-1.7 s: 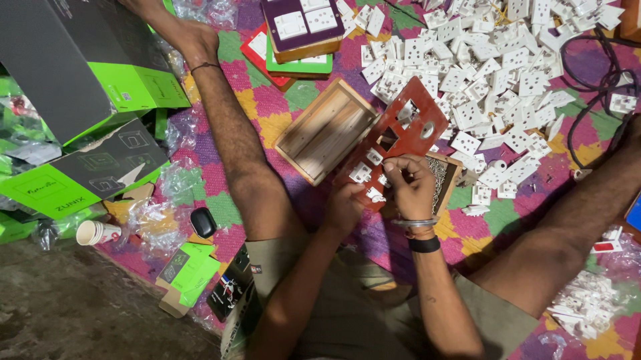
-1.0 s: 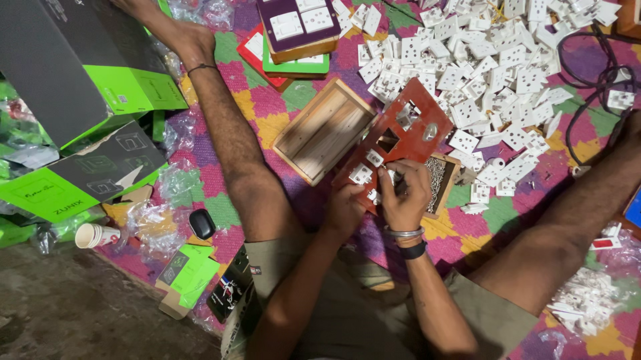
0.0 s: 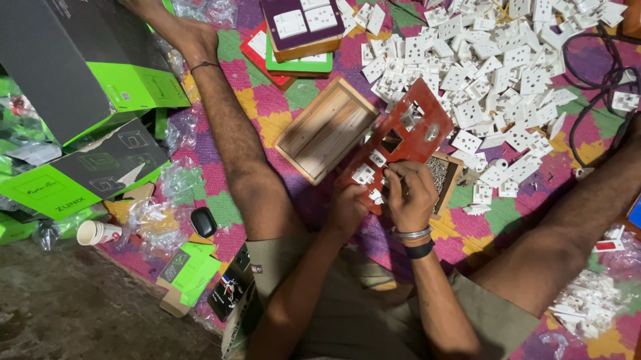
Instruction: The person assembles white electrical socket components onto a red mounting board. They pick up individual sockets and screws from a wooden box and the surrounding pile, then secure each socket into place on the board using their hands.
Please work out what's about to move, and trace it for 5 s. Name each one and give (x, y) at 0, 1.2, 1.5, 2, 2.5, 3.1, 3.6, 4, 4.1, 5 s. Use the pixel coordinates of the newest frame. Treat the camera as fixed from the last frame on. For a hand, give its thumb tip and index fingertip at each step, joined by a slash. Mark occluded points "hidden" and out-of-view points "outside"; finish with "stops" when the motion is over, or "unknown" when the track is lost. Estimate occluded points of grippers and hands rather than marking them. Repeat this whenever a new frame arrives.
left hand: (362, 187)/(370, 160) (365, 191)/(374, 165) (366, 194)/(373, 186) (362, 191)/(368, 164) (364, 193)/(371, 174) (365, 194)/(373, 165) (367, 196)/(371, 169) (367, 198)/(372, 166) (366, 197)/(373, 164) (360, 182)/(362, 161)
right hand: (388, 170)/(394, 166) (382, 173)/(401, 171) (378, 184)/(393, 177) (381, 182)/(395, 175) (382, 180)/(399, 169) (382, 181)/(398, 172) (383, 181)/(397, 173) (382, 183)/(397, 174) (382, 182)/(397, 174) (395, 176)/(409, 167)

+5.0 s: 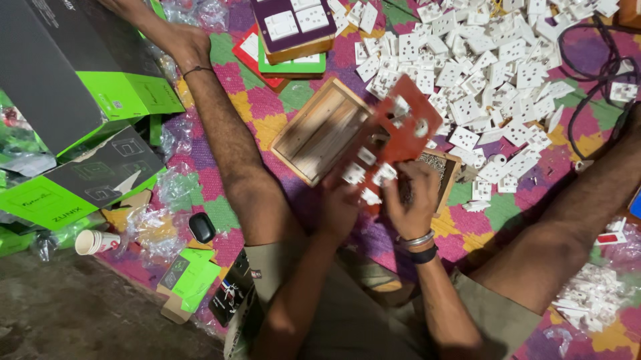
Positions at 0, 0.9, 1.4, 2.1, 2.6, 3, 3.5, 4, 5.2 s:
red mounting board: (386, 143) (359, 136) (373, 140) (390, 157) (396, 157) (409, 159) (420, 172) (418, 163) (385, 153)
left hand: (355, 185)/(356, 165) (331, 182)/(329, 158) (348, 185)/(349, 172) (361, 192)/(370, 177) (366, 193)/(377, 177) (423, 181)/(436, 168) (418, 174)/(425, 165) (377, 207)/(379, 204) (325, 166)/(335, 148)
right hand: (389, 178)/(402, 169) (372, 187)/(373, 184) (393, 175)/(395, 168) (385, 169)/(385, 164) (391, 167)/(389, 164) (392, 185)/(398, 174) (403, 183)/(414, 183) (418, 169)/(427, 172) (416, 200)/(411, 196)

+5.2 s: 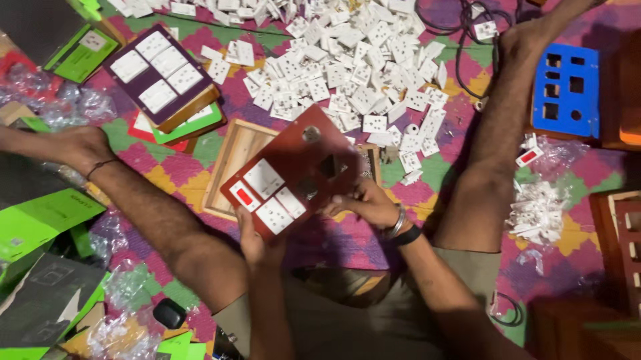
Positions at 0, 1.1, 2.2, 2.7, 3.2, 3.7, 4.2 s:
red mounting board: (292, 172) (307, 178) (281, 171) (289, 175) (292, 175) (298, 177) (303, 177)
white five-pin socket: (410, 161) (413, 149) (302, 182) (307, 185) (309, 184) (317, 185) (321, 186)
left hand: (238, 209)/(245, 186) (255, 208)/(254, 188) (230, 210)/(234, 189) (237, 208)/(243, 187) (242, 207)/(244, 188) (249, 206)/(254, 188) (257, 203)/(260, 186)
right hand: (340, 202)/(335, 200) (414, 159)/(412, 149) (352, 192)/(357, 186) (352, 185)/(356, 184) (354, 191)/(349, 186) (347, 190)/(344, 187) (333, 195)/(329, 195)

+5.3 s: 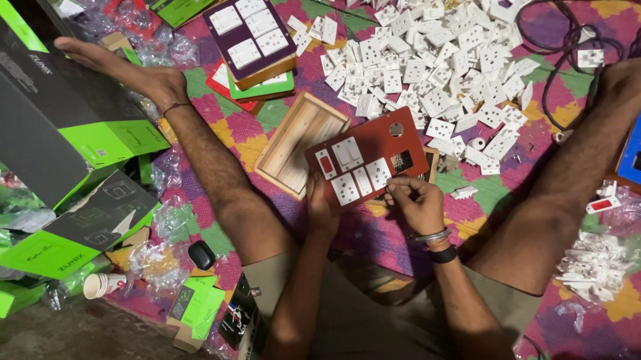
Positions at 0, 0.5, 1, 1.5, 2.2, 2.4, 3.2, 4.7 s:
red mounting board: (368, 160) (373, 157) (346, 147) (352, 156) (370, 171) (375, 173) (376, 167) (378, 183)
white five-pin socket: (379, 174) (383, 170) (359, 156) (366, 165) (383, 186) (385, 188) (386, 180) (373, 174)
left hand: (317, 172)/(326, 157) (317, 175)/(324, 156) (300, 173)/(316, 157) (304, 176)/(313, 162) (326, 178)/(331, 163) (326, 179)/(334, 166) (325, 171)/(338, 159) (340, 213)/(364, 184)
right hand: (392, 182)/(389, 179) (392, 181)/(406, 182) (404, 184)/(411, 175) (409, 182)/(410, 182) (403, 176)/(401, 170) (392, 180)/(392, 174) (394, 170)/(404, 171) (370, 114)/(376, 109)

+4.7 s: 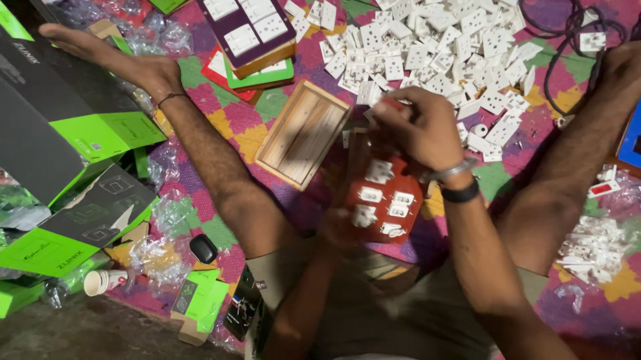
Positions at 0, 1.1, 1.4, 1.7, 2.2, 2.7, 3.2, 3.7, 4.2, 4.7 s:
red mounting board: (386, 180) (319, 148) (334, 149) (364, 157) (365, 156) (362, 158) (361, 158) (313, 149) (325, 149) (354, 154)
white five-pin socket: (380, 171) (304, 141) (323, 144) (355, 152) (355, 152) (352, 152) (352, 152) (299, 144) (316, 144) (349, 148)
left hand: (345, 210)/(369, 180) (282, 183)/(298, 160) (295, 184)/(310, 162) (323, 187)/(340, 175) (327, 188)/(343, 181) (321, 183)/(343, 175) (321, 186)/(340, 168) (277, 185)/(292, 162) (294, 181)/(312, 166) (326, 186)/(334, 181)
right hand: (379, 109)/(384, 104) (370, 179)/(374, 178) (384, 157)/(380, 158) (374, 152)/(369, 156) (372, 155)/(370, 158) (374, 168)/(370, 167) (380, 168)/(374, 161) (371, 184)/(378, 183) (370, 179)/(373, 175) (372, 151)/(372, 145)

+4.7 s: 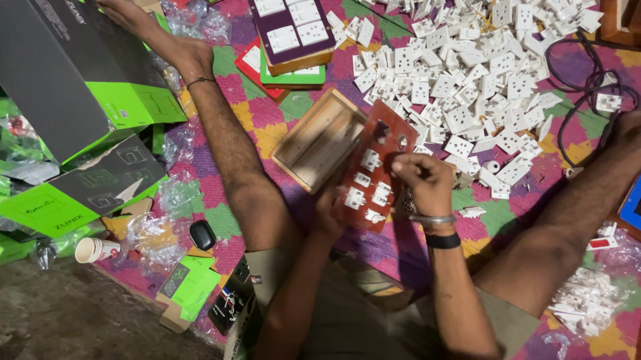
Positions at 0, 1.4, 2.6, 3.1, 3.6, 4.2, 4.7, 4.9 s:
red mounting board: (375, 167) (391, 180) (394, 186) (392, 188) (391, 188) (393, 186) (395, 187) (396, 191)
white five-pin socket: (371, 160) hidden (388, 182) hidden hidden hidden (392, 185) (395, 186)
left hand: (342, 194)/(350, 189) (357, 203)/(377, 173) (360, 202)/(379, 177) (363, 205)/(384, 178) (359, 205)/(382, 177) (366, 210)/(385, 179) (369, 209)/(389, 181) (369, 209)/(391, 181)
right hand: (397, 166)/(398, 160) (389, 171)/(391, 167) (393, 167)/(397, 170) (390, 175)/(395, 175) (389, 181)/(394, 176) (392, 181)/(396, 178) (400, 175)/(400, 175) (410, 176)/(403, 175)

